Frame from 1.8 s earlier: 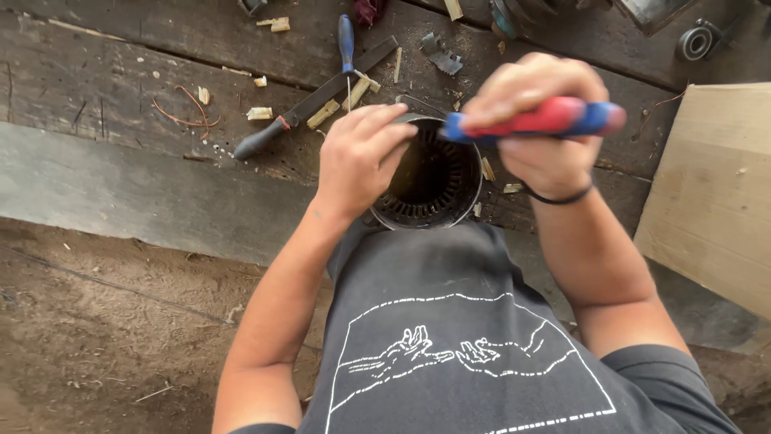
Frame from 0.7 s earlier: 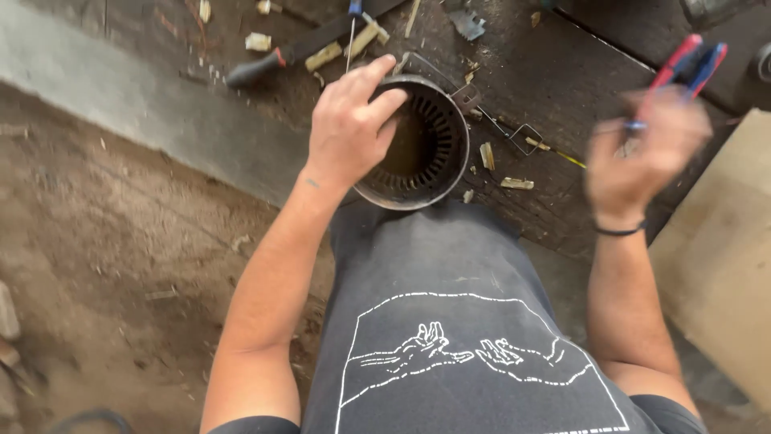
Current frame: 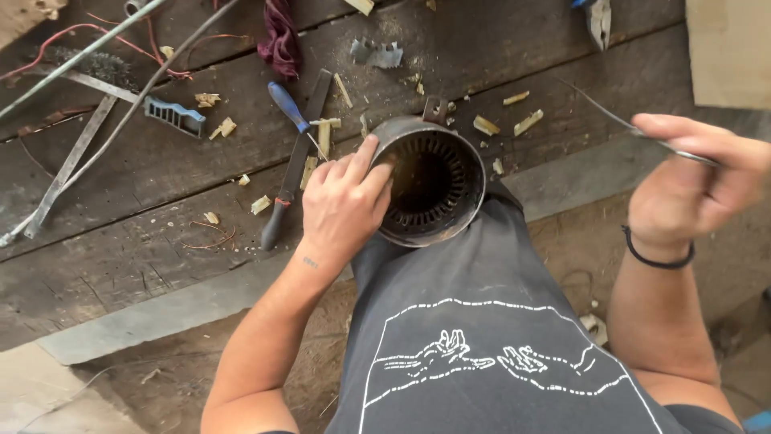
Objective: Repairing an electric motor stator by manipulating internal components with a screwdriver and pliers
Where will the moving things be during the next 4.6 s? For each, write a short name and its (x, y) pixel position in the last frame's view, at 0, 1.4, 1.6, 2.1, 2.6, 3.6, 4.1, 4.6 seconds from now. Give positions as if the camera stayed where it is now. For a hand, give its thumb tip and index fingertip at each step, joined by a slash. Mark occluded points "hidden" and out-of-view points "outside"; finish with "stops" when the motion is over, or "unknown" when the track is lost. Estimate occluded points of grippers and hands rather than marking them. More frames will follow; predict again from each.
thin metal pick with loop handle: (638, 130) (416, 179) (412, 184) (401, 195) (385, 204) (396, 210) (394, 165) (414, 199)
cylindrical motor stator housing: (426, 181) (410, 183) (409, 184) (409, 184) (406, 186) (406, 179) (405, 192) (416, 189)
left hand: (386, 174)/(382, 175) (390, 189)/(385, 167) (389, 190)/(384, 169) (387, 190)/(384, 169) (385, 189)/(383, 167) (386, 193)/(374, 177) (391, 193)/(375, 169) (387, 172)/(385, 170)
right hand: (692, 157)/(688, 144) (479, 216)/(478, 206) (468, 232)/(467, 223) (462, 251)/(469, 239) (462, 248)/(469, 236) (367, 251)/(391, 226) (366, 193)/(380, 185) (535, 201)/(464, 182)

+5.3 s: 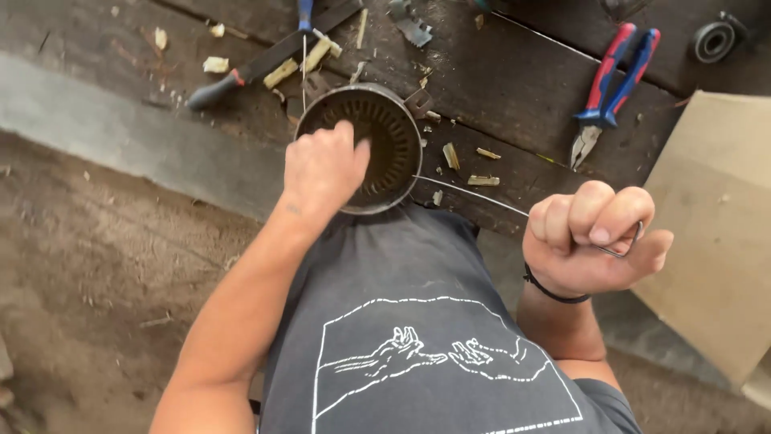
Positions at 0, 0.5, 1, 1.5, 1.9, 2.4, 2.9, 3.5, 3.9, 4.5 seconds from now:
thin metal pick with loop handle: (525, 215) (615, 201) (496, 197) (232, 136) (229, 116) (250, 114) (255, 114) (263, 106) (296, 106) (362, 104)
cylindrical motor stator housing: (359, 149) (359, 149) (359, 149) (354, 141) (359, 140) (362, 139) (362, 137) (362, 136) (366, 130) (366, 126)
yellowish slot insulation piece: hidden (323, 108) (253, 63) outside stops
left hand: (364, 144)/(341, 150) (320, 119)/(338, 162) (250, 59)/(264, 54) (284, 160)/(306, 156) (313, 131)/(316, 108) (321, 121)/(324, 105) (323, 122)/(327, 105) (330, 115)/(335, 103) (353, 105)/(357, 94) (317, 106)/(338, 75)
right hand: (661, 235)/(600, 238) (761, 228)/(691, 225) (599, 280)/(577, 265) (80, 217)/(92, 216) (115, 163)/(109, 172) (130, 153)/(129, 159) (136, 146)/(125, 157) (127, 167)/(142, 153) (220, 175)/(227, 160) (414, 183)/(383, 193)

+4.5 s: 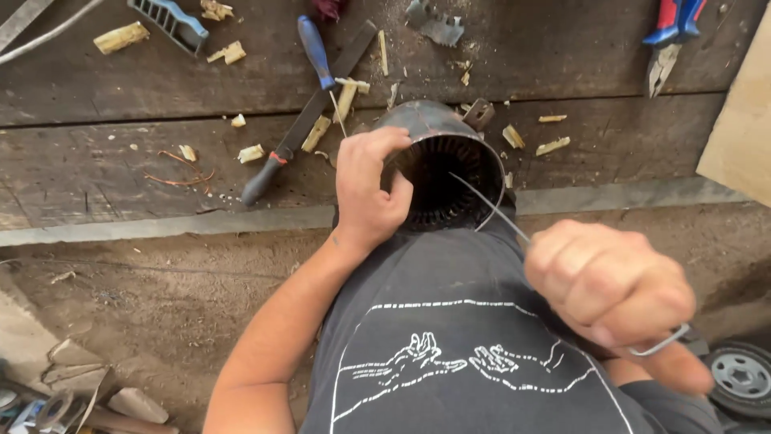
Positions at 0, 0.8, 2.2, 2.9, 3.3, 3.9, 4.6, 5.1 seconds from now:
thin metal pick with loop handle: (525, 237) (567, 272) (514, 334) (573, 363) (543, 283) (483, 242) (479, 225) (486, 235)
cylindrical motor stator housing: (441, 169) (436, 174) (444, 199) (454, 211) (434, 197) (437, 186) stops
left hand: (390, 175)/(407, 142) (384, 176)/(404, 144) (398, 178)/(398, 168) (333, 207)/(355, 212) (477, 220)/(474, 209) (451, 215)/(458, 201) (448, 203)/(443, 200) (453, 205)/(447, 197)
right hand: (708, 387)/(602, 337) outside/(679, 380) (562, 432)/(520, 393) outside (619, 356)/(567, 332) (517, 293)/(504, 247) (507, 264)/(498, 234) (511, 280)/(505, 245)

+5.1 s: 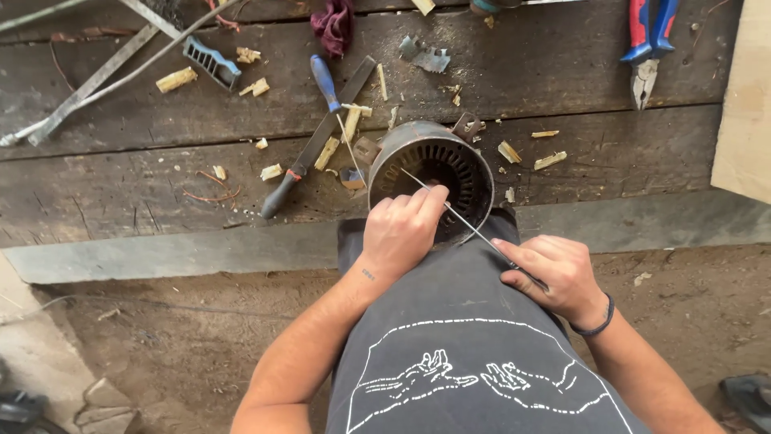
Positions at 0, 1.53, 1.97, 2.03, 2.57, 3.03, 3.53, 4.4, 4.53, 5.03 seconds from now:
thin metal pick with loop handle: (478, 235) hidden hidden hidden hidden hidden hidden (409, 200) (396, 199) (401, 207)
cylindrical motor stator housing: (430, 186) hidden hidden hidden (405, 196) (433, 190) (429, 193) (415, 189) (411, 190) (418, 196)
right hand: (504, 277)/(497, 245) (433, 243)/(441, 245) (403, 205)/(429, 197) (408, 195)/(427, 192) (412, 187)/(417, 200) (382, 171)/(415, 173) (396, 188)/(424, 184) (427, 204)/(440, 204) (404, 189)/(426, 201) (385, 229)/(375, 215)

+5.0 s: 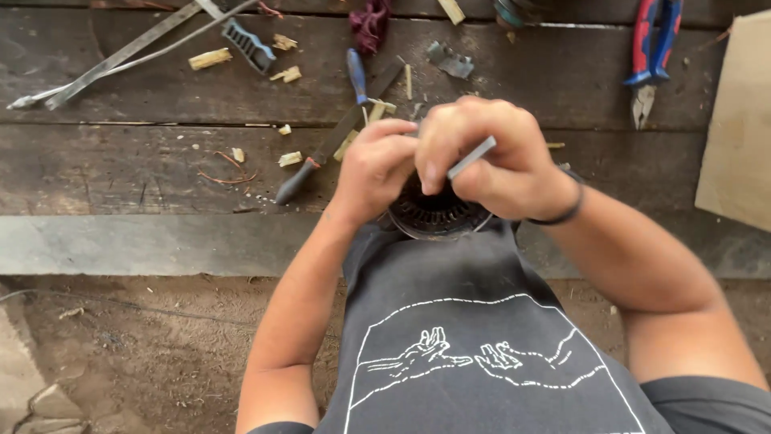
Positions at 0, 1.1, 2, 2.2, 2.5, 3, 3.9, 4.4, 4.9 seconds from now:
thin metal pick with loop handle: (467, 160) (428, 157) (433, 190) (412, 145) (448, 178) (455, 210) hidden hidden (430, 160)
left hand: (419, 154)/(425, 156) (403, 151)/(412, 154) (398, 155)/(415, 135) (389, 147)/(400, 133) (385, 145)/(406, 136) (387, 147)/(406, 137) (407, 152)/(414, 156) (406, 148)/(419, 135) (395, 143)/(410, 120)
right hand: (458, 175)/(432, 173) (420, 180)/(408, 165) (432, 187)/(415, 197) (405, 138)/(401, 157) (418, 175)/(422, 199) (522, 268)/(537, 276) (371, 140)/(395, 171) (418, 167)/(427, 177) (431, 195)/(433, 193)

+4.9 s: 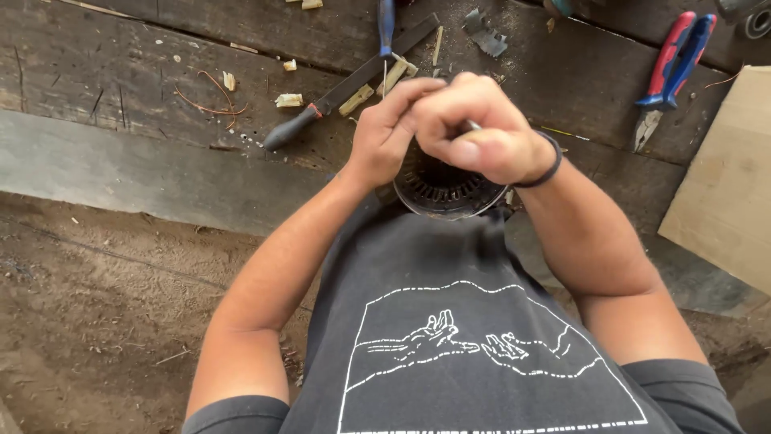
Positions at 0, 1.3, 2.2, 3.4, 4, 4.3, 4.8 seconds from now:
red and blue pliers: (666, 82) (666, 82) (666, 82) (720, 58) (713, 190) (577, 156) (491, 147)
thin metal pick with loop handle: (470, 125) (530, 171) hidden (371, 2) (277, 57) stops
left hand: (417, 103)/(441, 81) (435, 115)/(451, 112) (419, 103)/(440, 92) (324, 97)/(334, 93) (300, 115)/(304, 89) (472, 170)/(482, 111) (450, 128)/(449, 107)
right hand: (470, 162)/(458, 163) (507, 118)/(471, 141) (440, 167)/(445, 169) (674, 71)/(733, 40) (752, 193)/(766, 161) (544, 184)/(547, 115) (486, 157)/(454, 123)

